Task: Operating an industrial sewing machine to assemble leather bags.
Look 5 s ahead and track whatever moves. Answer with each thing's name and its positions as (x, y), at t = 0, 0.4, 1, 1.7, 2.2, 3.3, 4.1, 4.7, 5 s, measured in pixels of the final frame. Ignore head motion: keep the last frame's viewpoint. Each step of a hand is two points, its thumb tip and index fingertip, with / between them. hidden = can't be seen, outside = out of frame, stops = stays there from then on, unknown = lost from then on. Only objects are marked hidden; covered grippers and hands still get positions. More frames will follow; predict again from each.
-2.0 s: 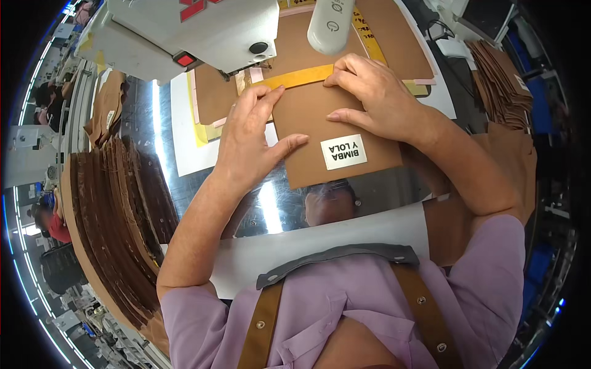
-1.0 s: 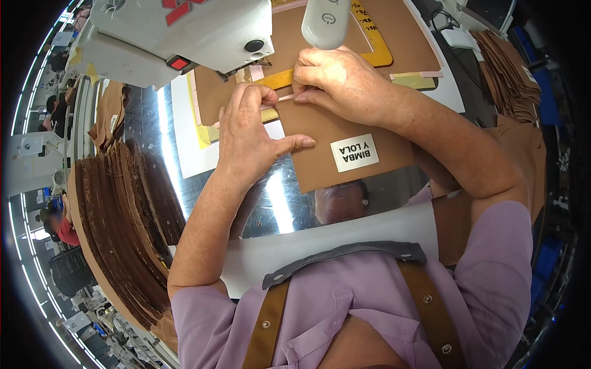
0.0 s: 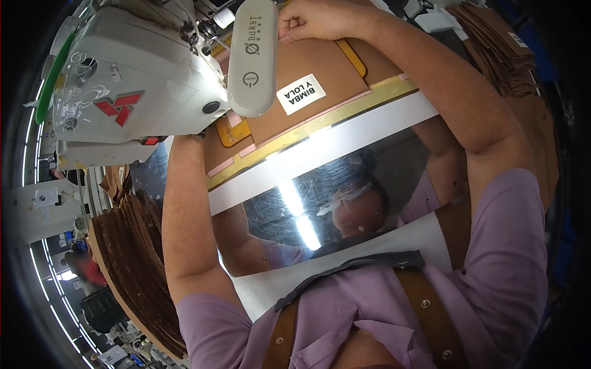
small brown pocket piece with white label: (294, 78) (280, 69) (274, 64) (268, 67) (252, 93) (264, 94) (275, 86) (286, 77) (287, 75)
large brown notched fabric panel: (300, 65) (300, 65) (300, 65) (300, 65) (300, 65) (256, 100) (263, 97) (267, 90) (270, 88)
yellow sewing template frame: (277, 74) (277, 74) (277, 74) (277, 74) (277, 74) (267, 81) (270, 73) (277, 65) (279, 64)
left hand: (214, 80)/(208, 76) (213, 88)/(206, 80) (215, 83)/(207, 74) (200, 98)/(192, 86) (200, 93)/(192, 80) (267, 145)/(248, 115) (280, 155)/(250, 118) (314, 136)/(265, 110) (316, 137)/(266, 112)
right hand: (288, 41)/(288, 39) (303, 25)/(309, 22) (298, 15)/(303, 15) (299, 13)/(304, 15) (232, 77)/(231, 61) (220, 100)/(209, 79) (249, 94)/(224, 68) (252, 91)/(227, 66) (254, 80)/(226, 58)

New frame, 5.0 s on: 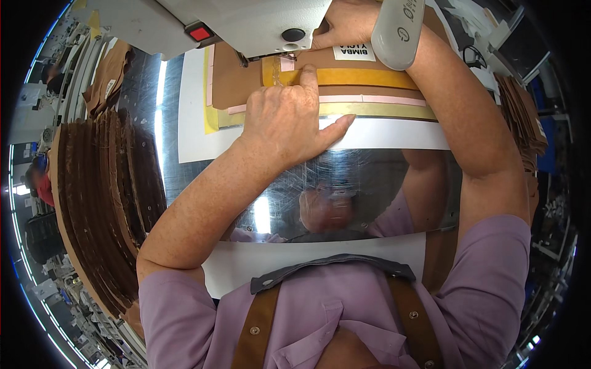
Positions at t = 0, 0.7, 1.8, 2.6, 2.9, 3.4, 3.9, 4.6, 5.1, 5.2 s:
small brown pocket piece with white label: (344, 51) (338, 46) (346, 84) (341, 126) (333, 114) (346, 106) (347, 104) (343, 101) (324, 104) (310, 102)
large brown notched fabric panel: (328, 53) (324, 47) (331, 85) (328, 120) (324, 118) (337, 113) (337, 112) (334, 111) (318, 112) (305, 110)
yellow sewing template frame: (340, 37) (336, 32) (345, 72) (345, 106) (340, 107) (343, 109) (344, 107) (336, 104) (319, 107) (306, 105)
left hand: (346, 119)/(303, 75) (338, 110)/(301, 69) (316, 166)/(299, 111) (315, 202)/(309, 141) (329, 141)/(319, 92) (326, 144)/(311, 88) (329, 144)/(323, 82) (308, 142)/(308, 83) (285, 140)/(281, 86) (281, 139)/(274, 86)
right hand: (310, 39)/(289, 6) (305, 31)/outside (311, 58)/(310, 45) (316, 103)/(311, 68) (335, 113)/(325, 79) (364, 117)/(380, 74) (363, 117)/(382, 70) (373, 125)/(384, 80) (353, 121)/(366, 87) (347, 122)/(361, 85)

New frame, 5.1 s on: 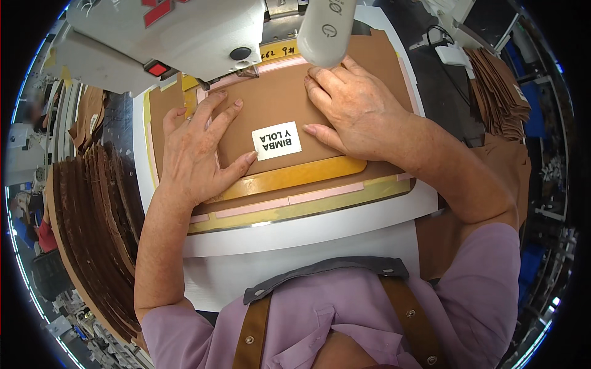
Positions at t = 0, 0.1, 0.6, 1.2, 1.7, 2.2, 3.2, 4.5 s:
small brown pocket piece with white label: (273, 114) (260, 115) (261, 114) (253, 122) (251, 125) (248, 125) (223, 86) (213, 67)
large brown notched fabric panel: (275, 122) (264, 121) (263, 121) (261, 122) (259, 124) (257, 124) (243, 83) (238, 65)
yellow sewing template frame: (275, 116) (261, 117) (263, 115) (255, 120) (251, 123) (250, 123) (231, 83) (216, 54)
left hand: (243, 155)/(231, 105) (238, 154)/(226, 106) (244, 148)/(226, 98) (288, 118)/(289, 75) (289, 117)/(292, 75) (288, 122)/(289, 78) (267, 123)/(273, 86) (150, 102)/(147, 93)
right hand: (303, 126)/(313, 89) (297, 127)/(308, 88) (301, 136)/(304, 80) (306, 132)/(309, 93) (336, 180)/(323, 157) (330, 180)/(324, 155) (307, 141)/(297, 108) (316, 63)/(315, 30)

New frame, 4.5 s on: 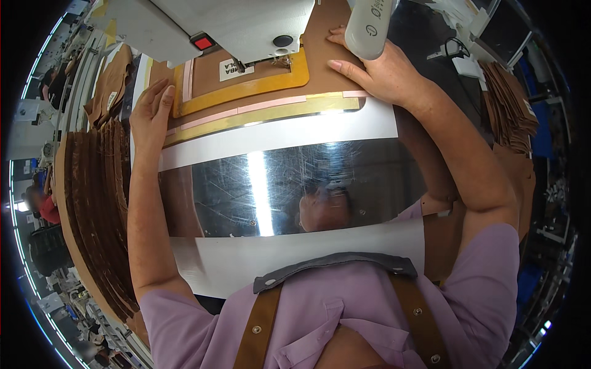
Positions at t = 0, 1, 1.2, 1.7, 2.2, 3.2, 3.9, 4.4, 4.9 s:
small brown pocket piece with white label: (235, 63) (318, 41) (330, 43) (506, 181) (502, 231) (502, 231) (502, 231) hidden hidden
large brown notched fabric panel: (259, 65) (312, 46) (333, 57) (501, 225) (491, 225) stops
yellow sewing template frame: (240, 51) (321, 45) stops
left hand: (174, 89)/(171, 81) (217, 102)/(216, 92) (219, 107)/(213, 113) (422, 281)/(420, 274) (397, 250)/(408, 237) (282, 158)/(277, 152) (283, 108)/(277, 114) (313, 151)/(288, 95) (320, 144)/(278, 90)
right hand: (331, 67)/(332, 36) (387, 57)/(393, 52) (404, 58)/(406, 62) (557, 182)/(559, 168) (534, 179)/(536, 173) (463, 62)/(463, 61) (344, 125)/(346, 101) (341, 145)/(350, 93) (349, 133)/(369, 81)

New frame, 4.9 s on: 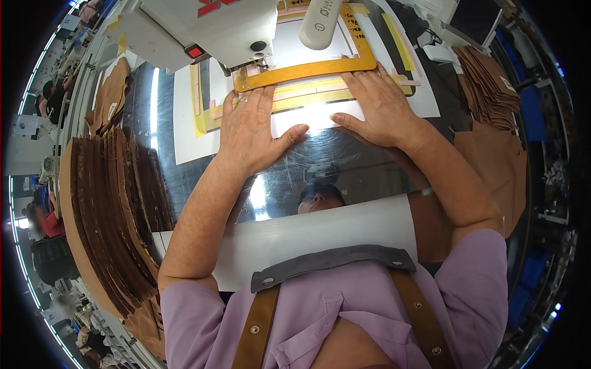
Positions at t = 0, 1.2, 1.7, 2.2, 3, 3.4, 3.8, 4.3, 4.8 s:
large brown notched fabric panel: hidden (79, 237) (74, 227) (71, 216) (71, 201) (73, 211) (63, 258) (275, 174) (299, 172)
left hand: (308, 128)/(268, 85) (146, 102)/(132, 109) (77, 181)/(74, 180) (71, 185)/(70, 187) (71, 191)/(69, 193) (66, 183)/(67, 187) (31, 198)/(35, 191) (288, 231)/(280, 178) (233, 115)/(221, 92)
right hand: (333, 117)/(348, 71) (382, 99)/(396, 67) (389, 116)/(389, 85) (549, 191)/(562, 153) unknown

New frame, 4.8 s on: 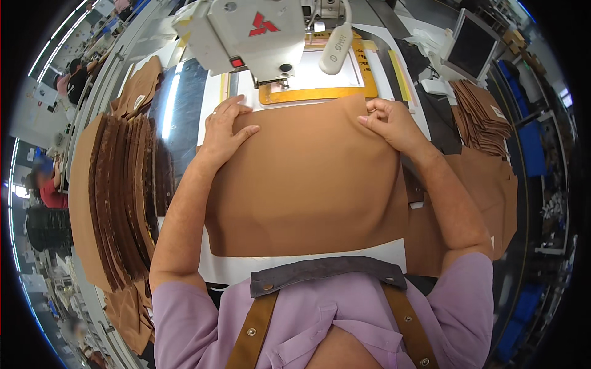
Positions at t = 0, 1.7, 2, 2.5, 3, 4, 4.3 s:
large brown notched fabric panel: (305, 177) (321, 129) (327, 95) (336, 80) (334, 77) (316, 76) (314, 77)
left hand: (252, 125)/(246, 102) (246, 78)/(244, 73) (237, 81)/(236, 72) (254, 135)/(242, 105) (259, 135)/(243, 101) (266, 146)/(248, 109) (264, 144)/(247, 108)
right hand: (361, 117)/(362, 112) (364, 58)/(367, 59) (369, 23)/(371, 20) (391, 114)/(399, 90) (393, 103)/(399, 84) (399, 109)/(400, 87) (398, 110)/(398, 88)

